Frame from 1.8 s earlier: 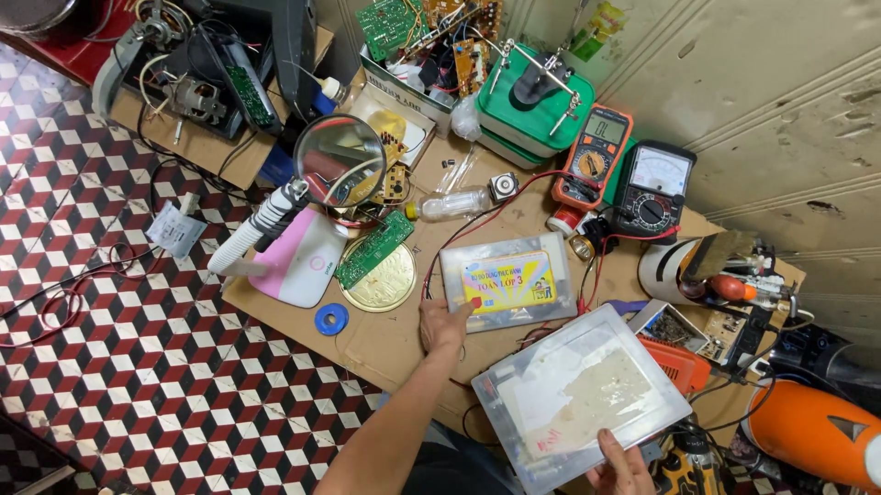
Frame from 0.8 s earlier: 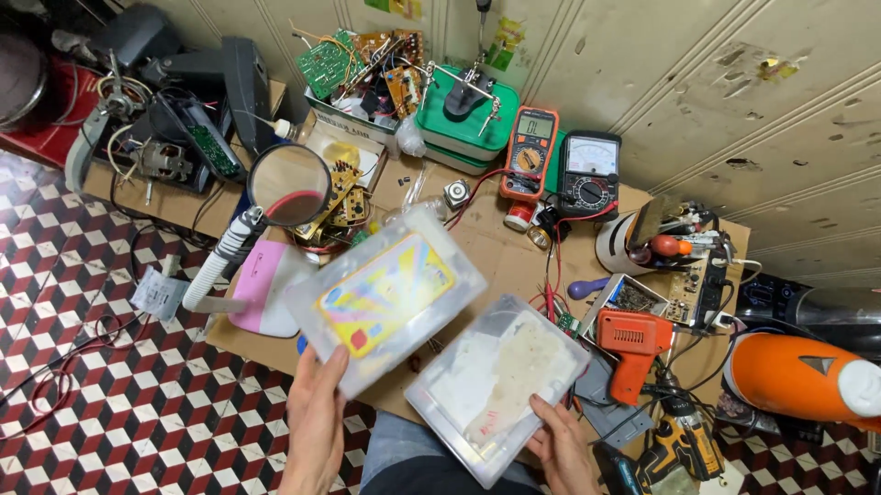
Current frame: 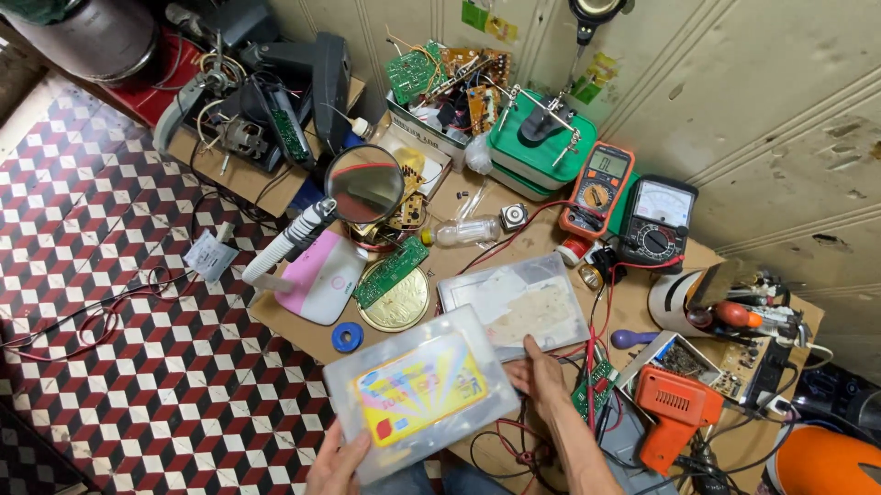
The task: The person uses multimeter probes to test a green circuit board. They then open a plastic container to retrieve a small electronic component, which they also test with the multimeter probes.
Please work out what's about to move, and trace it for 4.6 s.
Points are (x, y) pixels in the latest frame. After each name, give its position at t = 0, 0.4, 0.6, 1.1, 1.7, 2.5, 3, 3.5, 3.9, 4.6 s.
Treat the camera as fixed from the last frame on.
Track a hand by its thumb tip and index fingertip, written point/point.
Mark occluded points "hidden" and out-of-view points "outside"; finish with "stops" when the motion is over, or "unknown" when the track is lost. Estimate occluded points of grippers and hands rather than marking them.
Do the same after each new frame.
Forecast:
translucent plastic case with torn white label: (515, 307) (474, 303) (445, 300) stops
translucent plastic case with yellow label: (420, 393) (502, 311) (512, 306) (512, 311) (516, 315) (513, 319) (513, 311) (510, 309) (504, 296) (506, 323)
left hand: (363, 434)/(357, 409) (455, 337)/(436, 319) (466, 338)/(445, 319) (463, 347)/(450, 335) (471, 365)/(463, 370) (506, 385)/(500, 381) (455, 340)/(457, 348) (453, 339)/(442, 343) (467, 302)/(447, 286) (450, 310)/(437, 298)
right hand: (530, 338)/(516, 347) (567, 344)/(535, 345) (534, 342)/(526, 344) (569, 339)/(557, 342) (565, 337)/(555, 343) (561, 293)/(554, 280) (560, 347)/(553, 349) (568, 346)/(583, 344) (487, 391)/(482, 389) (559, 344)/(552, 349)

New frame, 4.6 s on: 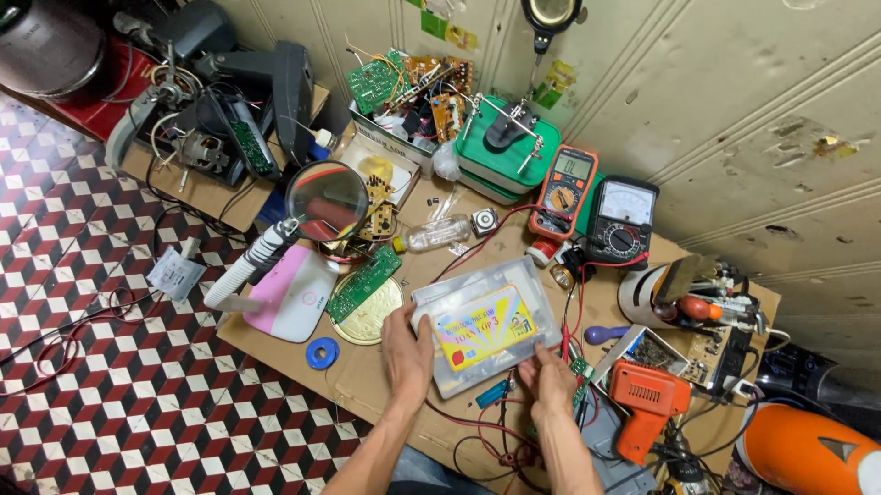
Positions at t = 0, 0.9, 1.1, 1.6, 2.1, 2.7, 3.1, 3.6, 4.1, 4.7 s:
translucent plastic case with yellow label: (486, 327) (474, 322) (477, 324) (491, 334) (467, 304) (473, 301) (468, 292) (461, 289) stops
yellow-taped strip of resistors: hidden hidden hidden hidden (420, 302) (420, 302) (420, 302) (424, 308) (388, 298) (386, 310)
dark antistatic bag: hidden hidden hidden hidden (459, 321) (459, 321) (464, 323) (489, 305) (501, 302) (501, 302)
left hand: (428, 318)/(414, 306) (443, 357)/(452, 369) (442, 360)/(450, 374) (444, 319)/(453, 334) (458, 352)/(458, 307) (449, 366)/(457, 335) (414, 319)/(411, 298) (421, 327)/(416, 293) (380, 314)/(375, 308) (383, 317)/(379, 313)
right hand: (540, 345)/(534, 350) (528, 348)/(528, 350) (530, 349)/(532, 354) (570, 354)/(563, 351) (509, 423)/(523, 415) (483, 364)/(485, 357) (458, 342)/(491, 338) (500, 329)/(502, 339) (466, 342)/(468, 339) (438, 317)/(448, 318)

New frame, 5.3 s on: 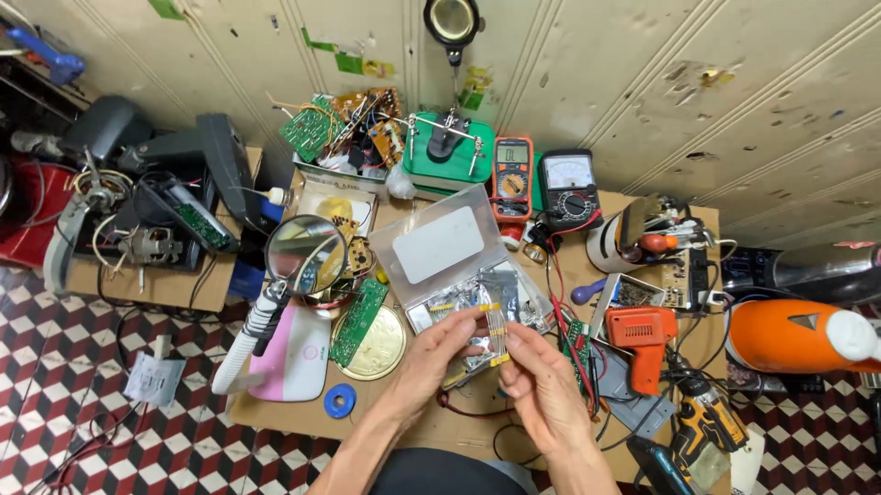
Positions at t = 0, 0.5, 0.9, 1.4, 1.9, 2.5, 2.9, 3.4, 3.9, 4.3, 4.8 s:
yellow-taped strip of resistors: (494, 334) (510, 349) (504, 352) (502, 361) (502, 347) (491, 352) (491, 352) (494, 356) (488, 362) (464, 368) (436, 364)
left hand: (470, 321)/(489, 314) (492, 334)/(508, 338) (487, 337)/(501, 342) (491, 359)/(498, 334) (478, 368)/(472, 312) (473, 351)/(478, 325) (472, 354)/(479, 327) (473, 356)/(481, 331) (471, 355)/(476, 328) (467, 352)/(474, 355) (430, 348)/(444, 346)
right hand: (515, 342)/(504, 327) (567, 361)/(531, 354) (550, 364)/(529, 353) (529, 361)/(529, 344) (516, 362)/(520, 335) (509, 365)/(516, 338) (511, 365)/(515, 339) (519, 355)/(508, 346) (514, 356)/(503, 350) (488, 359)/(481, 358) (467, 355)/(461, 353)

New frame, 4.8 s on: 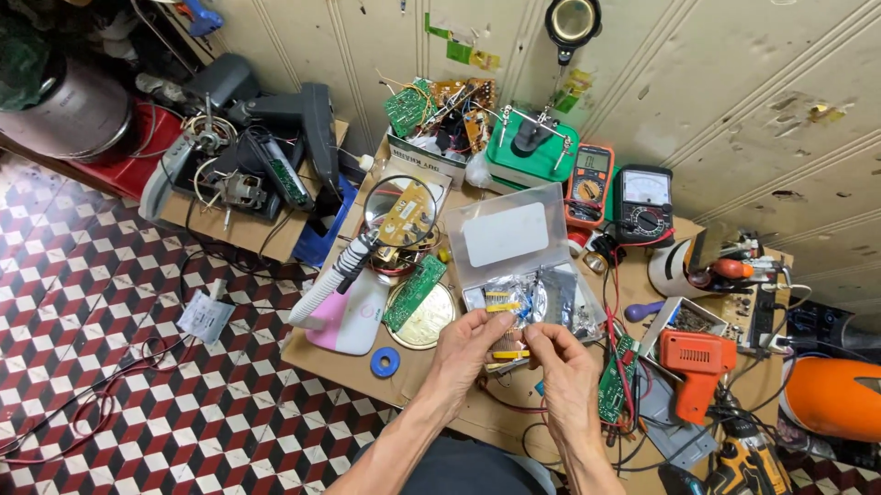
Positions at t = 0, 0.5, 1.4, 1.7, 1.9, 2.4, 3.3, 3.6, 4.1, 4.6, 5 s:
translucent plastic case with yellow label: (523, 281) (523, 281) (523, 281) (527, 279) (534, 270) (539, 290) (530, 305) stops
yellow-taped strip of resistors: (508, 331) (525, 330) (498, 301) (499, 303) (499, 303) hidden hidden hidden hidden hidden hidden
left hand: (505, 316)/(513, 320) (534, 349)/(537, 333) (491, 299)/(481, 294) (468, 256)/(438, 255) (468, 240)/(459, 225) (521, 372)/(537, 328) (568, 345)/(573, 345) (561, 338)/(570, 345) (567, 351)/(562, 349) stops
right hand: (533, 334)/(526, 331) (543, 336)/(535, 335) (592, 363)/(582, 362) (573, 361)/(563, 363) (576, 364)/(567, 362) (599, 356)/(588, 356) (595, 338)/(581, 327) (587, 338)/(573, 327) (597, 344)/(581, 335) (594, 343)/(575, 338) (593, 347)/(576, 341)

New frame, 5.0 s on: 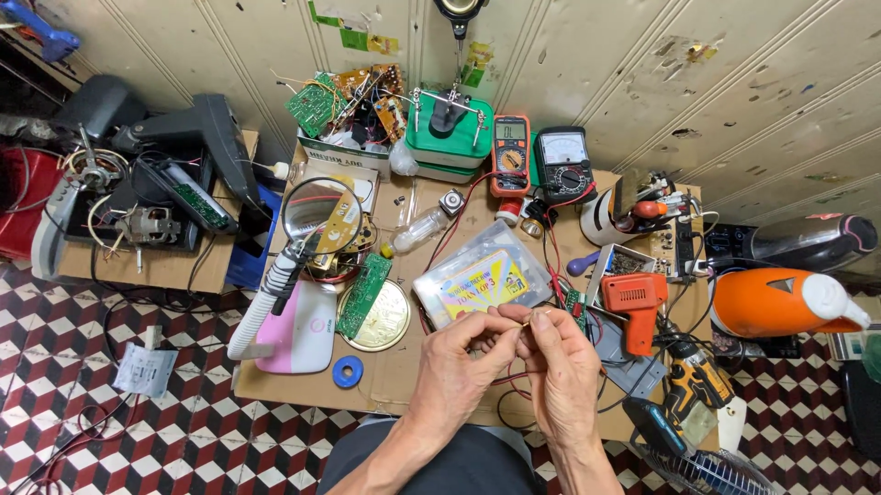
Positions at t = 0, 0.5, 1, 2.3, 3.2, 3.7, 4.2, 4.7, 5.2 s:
small resistor: (523, 326) (516, 352) (501, 366) (467, 374) (429, 301) (404, 253) (474, 318) (481, 311) (481, 311)
green circuit board with red display: (574, 308) (574, 308) (574, 308) (574, 308) (563, 326) (561, 323) stops
red multimeter probe: (560, 289) (560, 289) (560, 289) (560, 289) (558, 368) (557, 302) (478, 363) (479, 355) (475, 361)
black multimeter probe: hidden hidden hidden hidden (556, 379) (585, 284) (494, 349) stops
left hand: (515, 336)/(512, 331) (464, 369)/(466, 372) (503, 381)/(501, 379) (471, 380)/(467, 390) (421, 362)/(413, 363) (405, 256)/(404, 257) (449, 296)/(454, 299) (462, 293)/(466, 296) (476, 302)/(468, 291)
right hand: (543, 318)/(526, 316) (528, 346)/(513, 346) (513, 365)/(505, 366) (505, 378)/(500, 373) (556, 359)/(550, 363) (576, 284)/(559, 282) (482, 350)/(471, 349) (484, 342)/(471, 337) (481, 341)/(470, 336)

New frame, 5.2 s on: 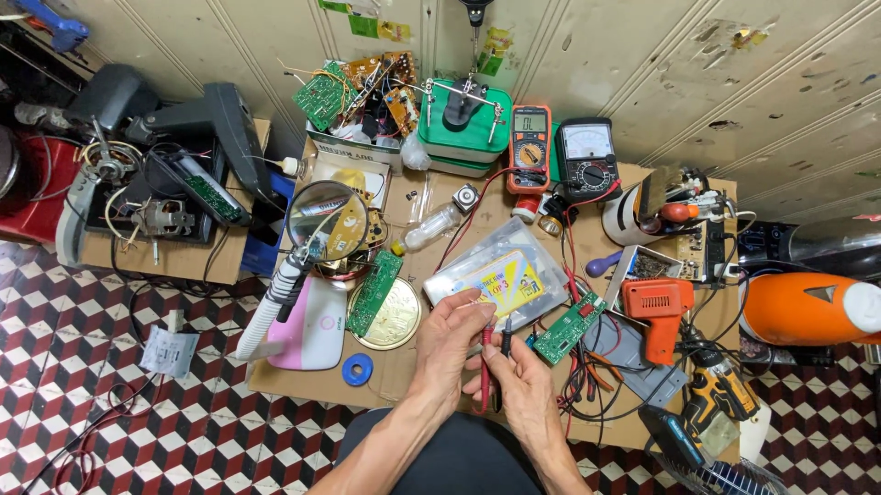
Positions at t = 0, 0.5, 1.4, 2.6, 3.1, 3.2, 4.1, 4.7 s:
small resistor: (493, 319) (494, 318) (490, 327) (478, 333) stops
left hand: (488, 311)/(480, 297) (486, 331)/(478, 307) (485, 335)/(482, 317) (480, 348)/(473, 326) (481, 350)/(474, 329) stops
right hand: (492, 349)/(481, 342) (523, 335)/(516, 314) (499, 328)/(492, 317) (489, 336)/(481, 326) stops

